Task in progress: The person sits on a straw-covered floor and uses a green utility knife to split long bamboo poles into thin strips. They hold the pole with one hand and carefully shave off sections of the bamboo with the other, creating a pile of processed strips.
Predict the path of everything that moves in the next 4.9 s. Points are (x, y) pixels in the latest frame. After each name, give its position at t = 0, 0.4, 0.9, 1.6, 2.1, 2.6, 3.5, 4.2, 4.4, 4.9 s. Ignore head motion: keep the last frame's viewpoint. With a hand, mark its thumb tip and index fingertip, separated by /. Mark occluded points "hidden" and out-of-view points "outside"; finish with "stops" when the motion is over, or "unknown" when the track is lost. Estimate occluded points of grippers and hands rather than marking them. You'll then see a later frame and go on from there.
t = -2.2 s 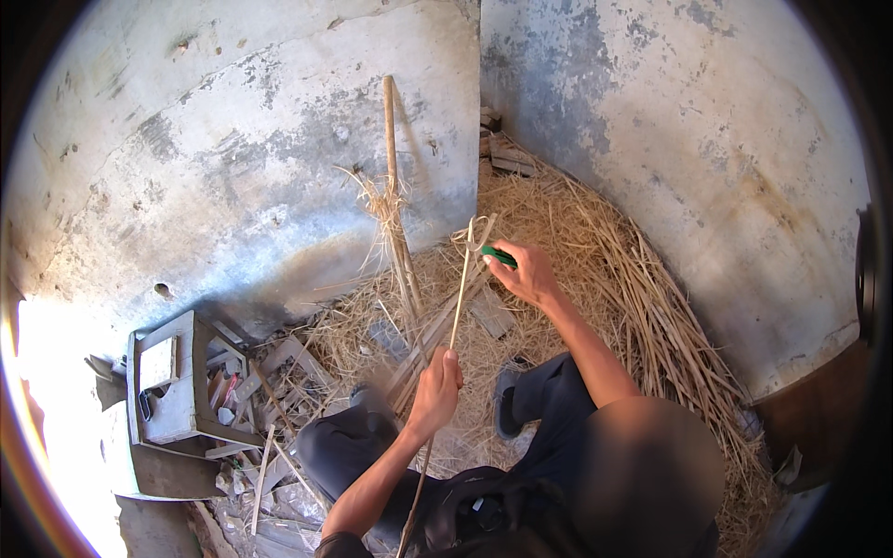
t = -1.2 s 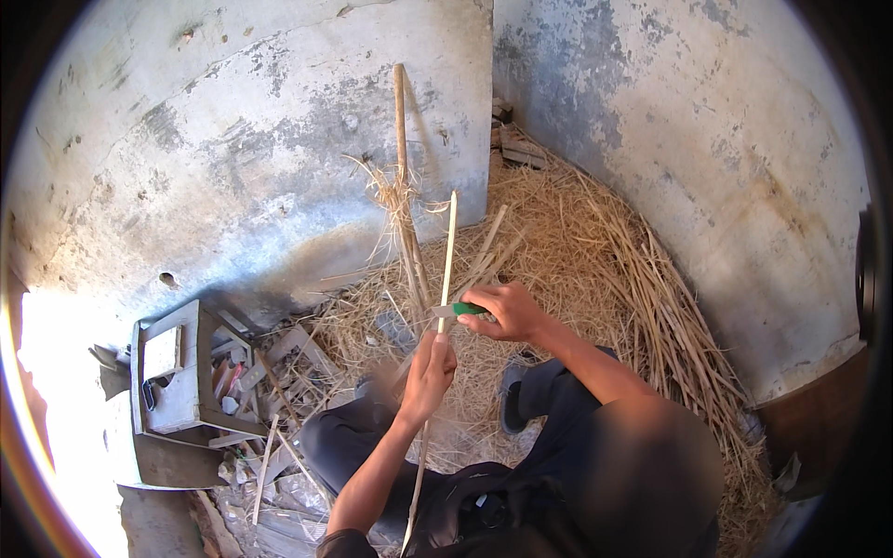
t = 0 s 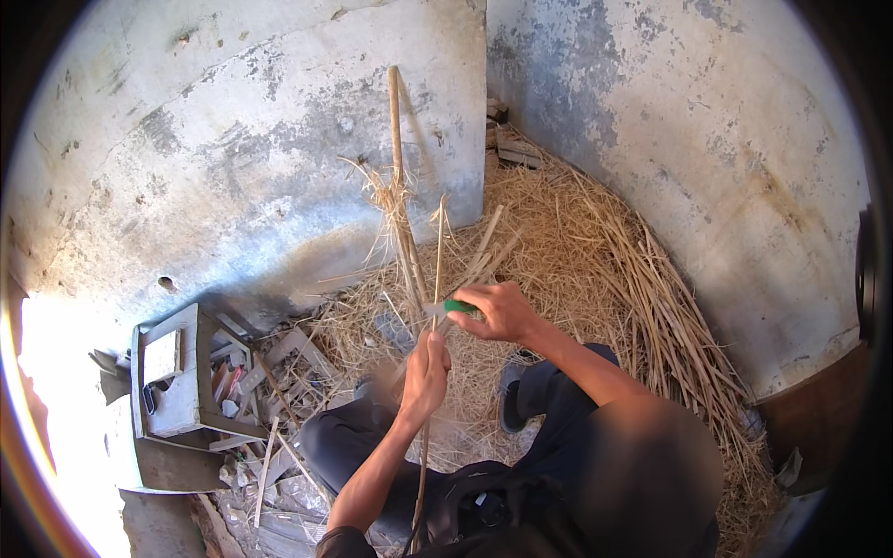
long pale bamboo strip: (431, 356) (443, 357) (435, 357) (435, 355) (434, 355) (447, 368) (438, 357) (434, 355) (433, 355) (447, 366)
green utility knife: (455, 306) (497, 263) (461, 312) (459, 302) (461, 299) (494, 250) (465, 294) (454, 311) (455, 308) (527, 233)
left hand: (433, 333)/(441, 359) (447, 338)/(451, 360) (440, 336)/(443, 356) (436, 335)/(441, 357) (437, 334)/(442, 358) (452, 345)/(453, 363) (447, 339)/(446, 350) (435, 335)/(442, 357) (435, 334)/(440, 358) (451, 347)/(454, 368)
right hand: (455, 311)/(462, 300) (491, 268)/(494, 265) (460, 324)/(464, 309) (459, 313)/(464, 302) (460, 309)/(465, 297) (485, 256)/(488, 248) (466, 301)/(465, 290) (455, 320)/(458, 307) (455, 319)/(459, 307) (518, 238)/(518, 235)

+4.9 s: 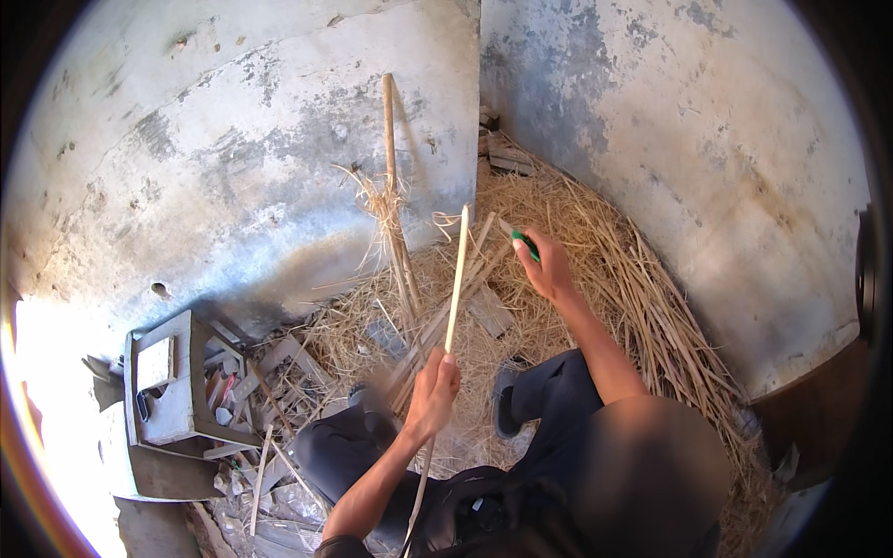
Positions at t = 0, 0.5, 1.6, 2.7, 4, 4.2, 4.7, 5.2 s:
long pale bamboo strip: (444, 371) (428, 360) (433, 363) (445, 365) (446, 342) stops
green utility knife: (522, 240) (451, 319) (461, 297) (508, 251) (483, 269) stops
left hand: (448, 352)/(450, 374) (433, 342)/(434, 362) (436, 346)/(440, 365) (455, 350)/(449, 360) (451, 356)/(452, 350) (468, 359)/(457, 340) (551, 456)/(569, 440) (542, 441)/(549, 434)
right hand: (513, 244)/(513, 242) (453, 328)/(456, 316) (463, 303)/(468, 295) (493, 256)/(485, 260) (466, 281)/(462, 282) (463, 285)/(466, 289) stops

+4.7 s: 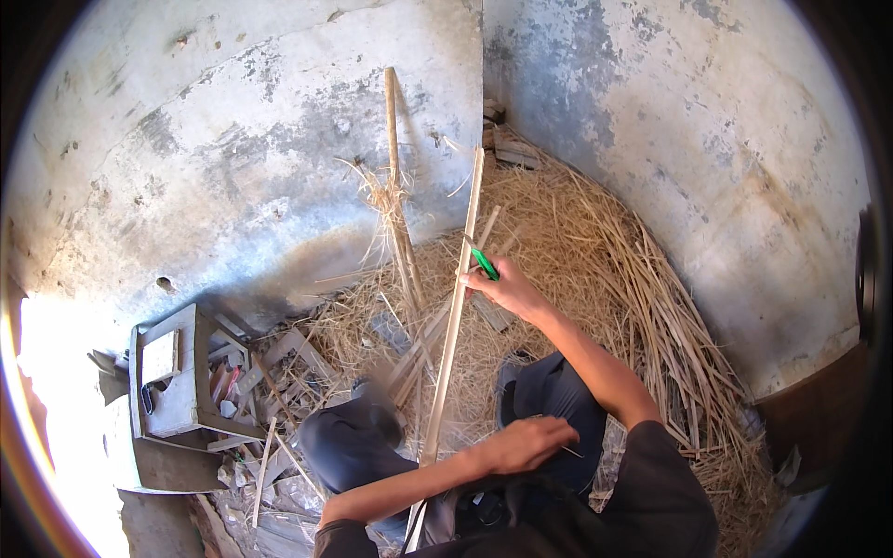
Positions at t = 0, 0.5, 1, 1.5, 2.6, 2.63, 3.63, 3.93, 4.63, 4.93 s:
long pale bamboo strip: (451, 336) (451, 340) (451, 339) (450, 332) (426, 302) (426, 302) (425, 305) stops
green utility knife: (483, 261) (479, 265) (480, 264) (483, 267) (448, 307) (448, 307) (458, 286) (473, 262) (454, 305) (451, 308)
left hand: (550, 452)/(569, 436) (542, 436)/(550, 430) (534, 429)/(537, 415) (493, 382)/(500, 351) (423, 325)/(438, 343) (423, 325)/(436, 344) (426, 330)/(430, 351) (432, 334)/(432, 357) (432, 330)/(432, 342) (433, 330)/(438, 341)
right hand: (459, 278)/(469, 283) (461, 284)/(464, 284) (462, 285)/(465, 281) (465, 278)/(459, 276) (449, 316)/(453, 303) (448, 317)/(452, 304) (454, 299)/(460, 285) (472, 271)/(477, 267) (452, 314)/(456, 302) (449, 318)/(454, 306)

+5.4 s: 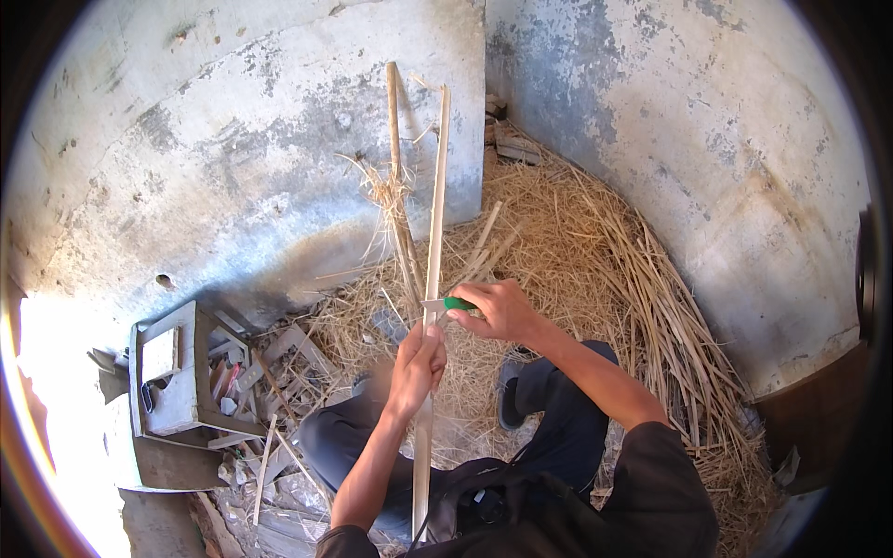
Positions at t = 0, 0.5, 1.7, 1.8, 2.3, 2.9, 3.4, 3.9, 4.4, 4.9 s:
long pale bamboo strip: (431, 312) (432, 317) (434, 314) (433, 313) (431, 316) (442, 313) (436, 317) (462, 315) (435, 314) (434, 320)
green utility knife: (455, 303) (457, 297) (469, 291) (460, 301) (451, 313) (510, 253) (453, 310) (520, 234) (459, 309) (457, 307)
left hand: (432, 323)/(443, 342) (433, 325)/(443, 342) (427, 330)/(441, 355) (426, 328)/(437, 357) (425, 330)/(434, 359) (437, 335)/(447, 360) (433, 332)/(443, 351) (453, 345)/(459, 367) (434, 332)/(442, 354) (432, 332)/(437, 356)
right hand: (452, 313)/(458, 300) (455, 309)/(460, 296) (466, 299)/(469, 290) (458, 311)/(462, 300) (450, 324)/(455, 308) (502, 253)/(504, 258) (452, 320)/(457, 307) (511, 233)/(512, 236) (458, 319)/(462, 307) (457, 318)/(460, 302)

